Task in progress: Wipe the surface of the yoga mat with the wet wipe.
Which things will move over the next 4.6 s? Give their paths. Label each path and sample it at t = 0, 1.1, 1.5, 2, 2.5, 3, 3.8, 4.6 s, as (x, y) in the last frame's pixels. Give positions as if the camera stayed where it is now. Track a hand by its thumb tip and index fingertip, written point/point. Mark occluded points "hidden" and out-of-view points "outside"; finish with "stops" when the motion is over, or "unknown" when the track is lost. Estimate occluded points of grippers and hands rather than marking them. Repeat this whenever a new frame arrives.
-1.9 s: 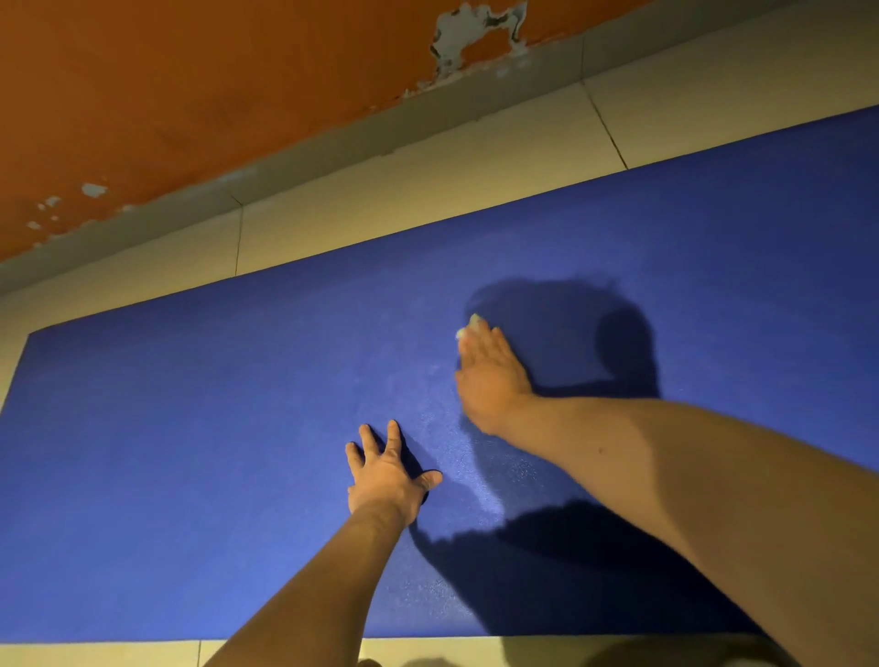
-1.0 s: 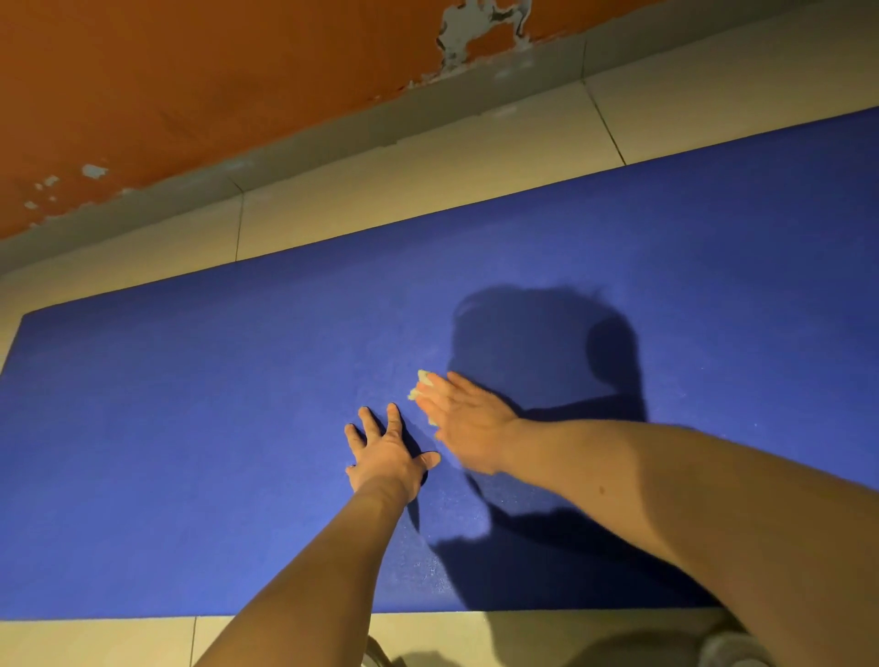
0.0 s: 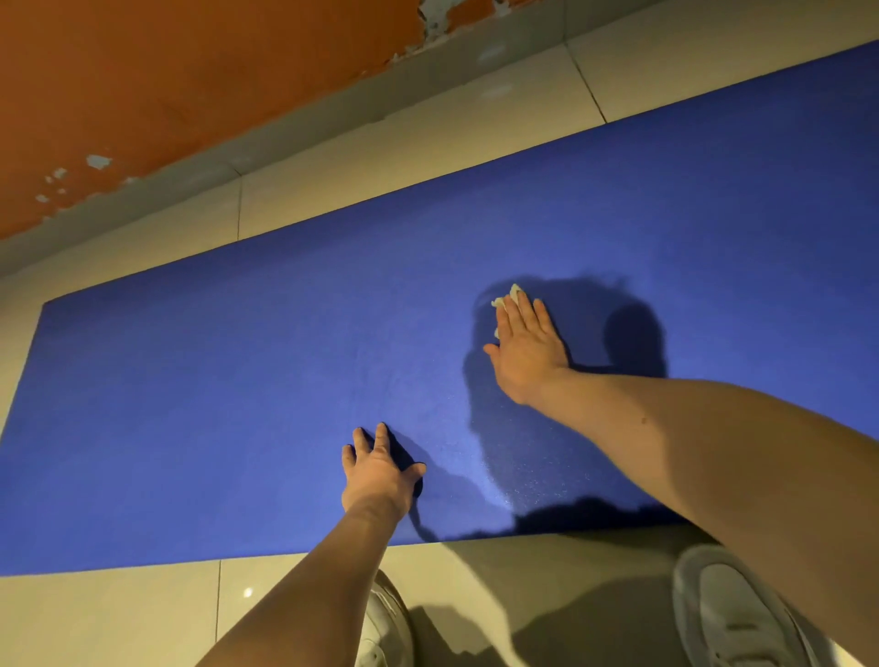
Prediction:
white wet wipe: (508, 303) (431, 413) (488, 374) (514, 380) (441, 477) (509, 446) (491, 504) (505, 435)
left hand: (418, 460)/(376, 419) (420, 473)/(381, 427) (415, 484)/(383, 436) (413, 494)/(382, 450) (410, 511)/(382, 469) (408, 520)/(384, 480) (403, 526)/(386, 486) (381, 513)/(360, 476)
right hand: (492, 340)/(508, 299) (437, 458)/(429, 408) (471, 424)/(483, 376) (505, 420)/(509, 373) (457, 535)/(440, 479) (508, 506)/(507, 450) (513, 565)/(490, 509) (501, 481)/(503, 427)

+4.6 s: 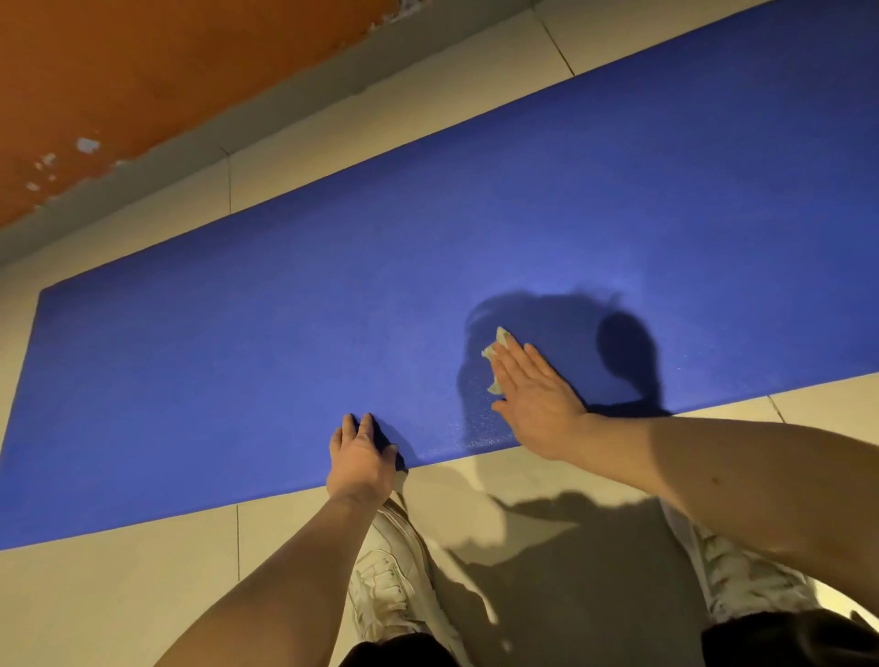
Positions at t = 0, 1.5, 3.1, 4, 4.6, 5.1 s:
white wet wipe: (497, 356) (450, 344) (424, 293) (432, 293) (423, 235) (428, 206)
left hand: (387, 441)/(365, 411) (442, 346)/(448, 354) (352, 349)/(345, 357) (375, 356)/(339, 314) (363, 338)/(340, 317) (342, 287)/(313, 266)
right hand: (496, 397)/(495, 349) (458, 333)/(459, 331) (436, 303)/(423, 285) (406, 334)/(415, 294) (405, 269)/(423, 235) (409, 237)/(425, 204)

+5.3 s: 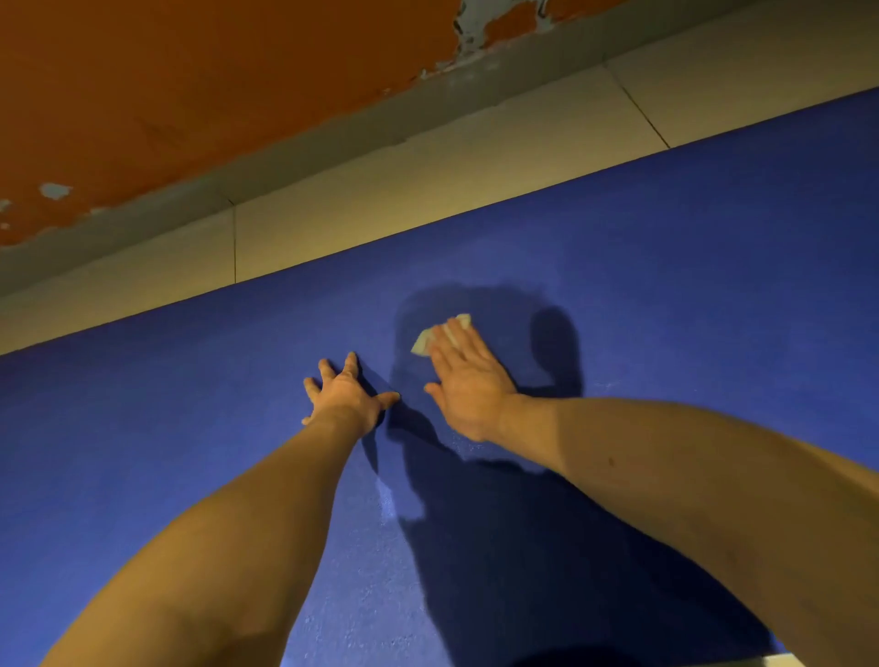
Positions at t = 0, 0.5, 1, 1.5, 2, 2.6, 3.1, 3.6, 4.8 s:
white wet wipe: (439, 336) (412, 306) (462, 234) (463, 213) (447, 215) (453, 236) (436, 277) (402, 334) (408, 398)
left hand: (398, 392)/(351, 351) (397, 395)/(348, 350) (398, 392)/(347, 346) (397, 394)/(349, 344) (398, 393)/(349, 344) (398, 392)/(350, 343) (398, 392)/(348, 344) (388, 420)/(344, 382) (400, 495)/(351, 428)
right hand: (430, 378)/(439, 330) (400, 346)/(409, 302) (428, 268)/(453, 232) (435, 237)/(456, 207) (422, 243)/(442, 209) (439, 269)/(454, 233) (427, 312)/(433, 271) (391, 380)/(396, 331) (396, 454)/(398, 396)

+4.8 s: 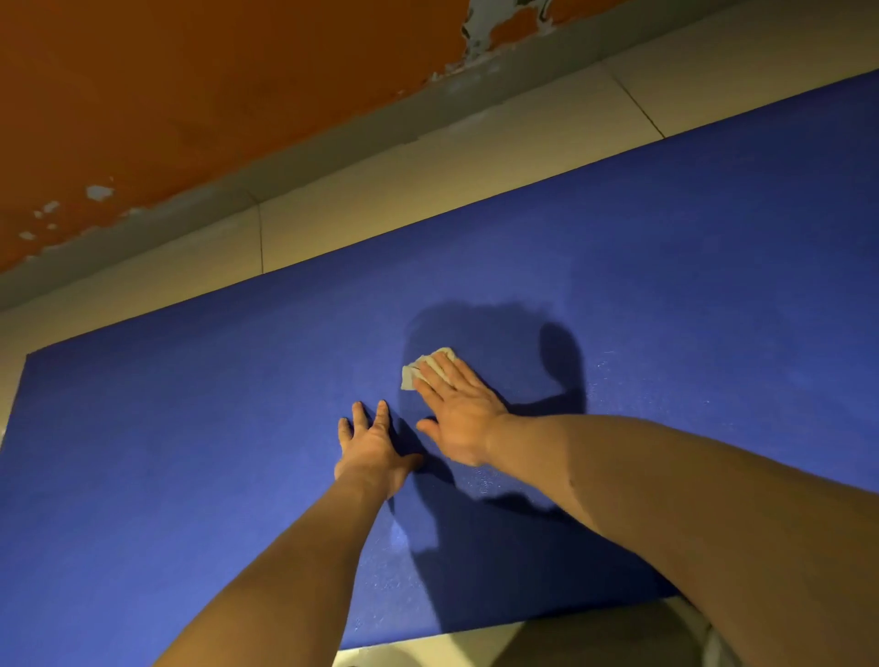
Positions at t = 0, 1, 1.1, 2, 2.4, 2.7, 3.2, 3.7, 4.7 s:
white wet wipe: (429, 369) (527, 337) (508, 353) (458, 430) (549, 375) (464, 440) (489, 484) (487, 506) (493, 529)
left hand: (424, 456)/(377, 398) (436, 481)/(386, 426) (433, 488)/(387, 434) (443, 516)/(396, 456) (446, 519)/(398, 456) (445, 516)/(397, 456) (468, 477)/(481, 485) (471, 517)/(476, 504) (401, 557)/(409, 570)
right hand: (420, 418)/(419, 368) (500, 377)/(517, 332) (475, 391)/(498, 345) (453, 483)/(454, 426) (514, 415)/(538, 367) (457, 489)/(454, 432) (513, 485)/(493, 461) (506, 514)/(507, 513) (500, 536)/(503, 512)

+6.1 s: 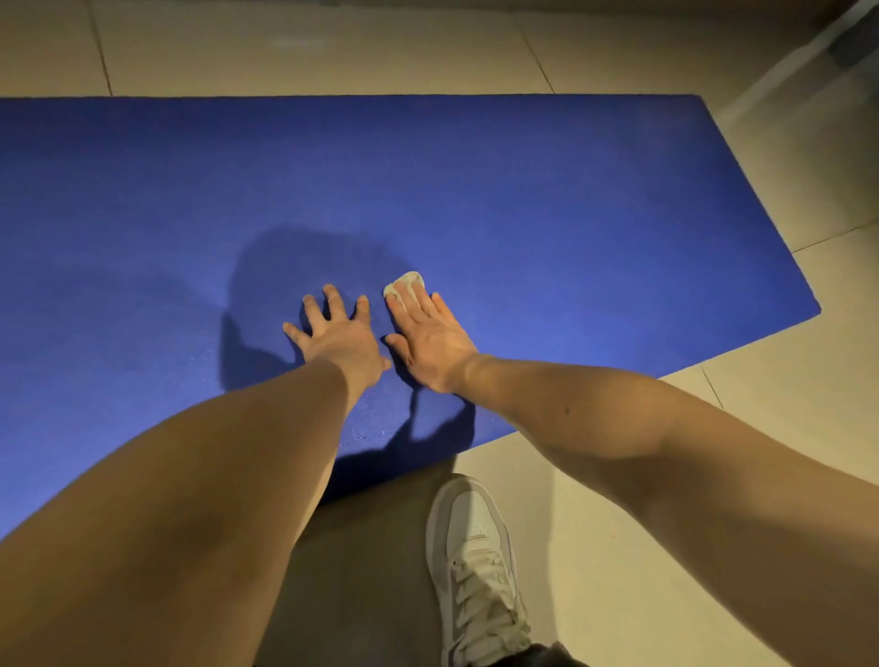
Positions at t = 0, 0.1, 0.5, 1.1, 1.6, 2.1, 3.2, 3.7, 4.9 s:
white wet wipe: (404, 290) (430, 274) (435, 280) (456, 305) (493, 322) (510, 341) (493, 396) (470, 393) (455, 335)
left hand: (387, 357)/(359, 292) (386, 358)/(358, 293) (379, 369)/(350, 308) (377, 374)/(353, 323) (388, 385)/(359, 340) (401, 406)/(365, 352) (401, 405)/(366, 351) (400, 404)/(366, 351) (385, 397)/(366, 346)
right hand: (391, 334)/(396, 290) (415, 314)/(422, 274) (408, 314)/(415, 289) (427, 335)/(444, 300) (461, 347)/(490, 314) (487, 371)/(500, 338) (485, 443)/(490, 392) (467, 445)/(464, 394) (453, 379)/(447, 336)

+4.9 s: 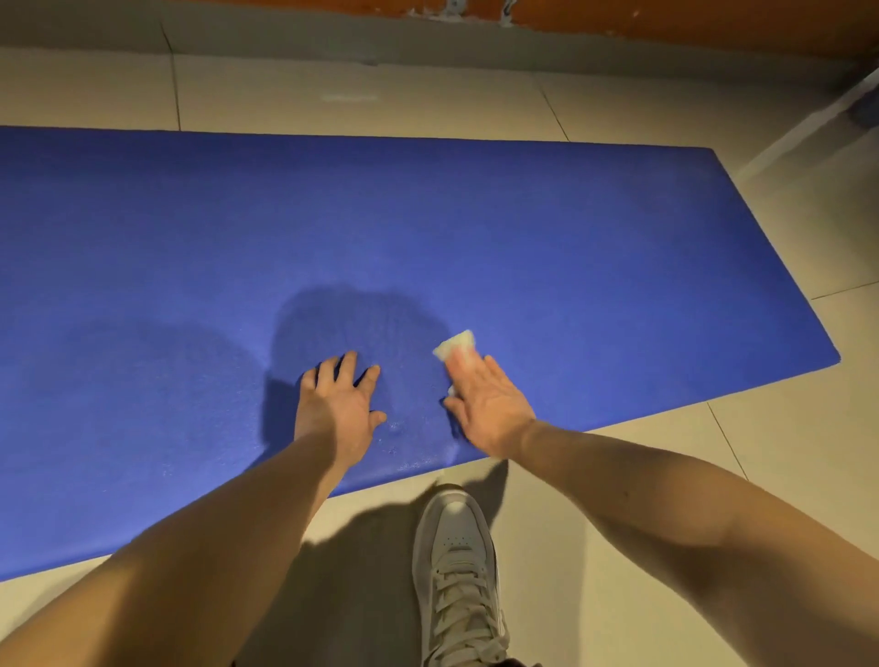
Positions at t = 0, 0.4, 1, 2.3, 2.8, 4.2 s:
white wet wipe: (456, 352) (431, 371) (435, 394) (475, 412) (477, 398) (464, 375)
left hand: (385, 405)/(373, 356) (357, 400)/(359, 362) (428, 398)/(422, 386) (369, 413)/(377, 407) (347, 423)/(334, 360) (344, 410)/(335, 355)
right hand: (452, 394)/(449, 353) (417, 421)/(422, 375) (457, 407)/(454, 392) (477, 407)/(479, 416) (439, 417)/(473, 397) (415, 396)/(456, 375)

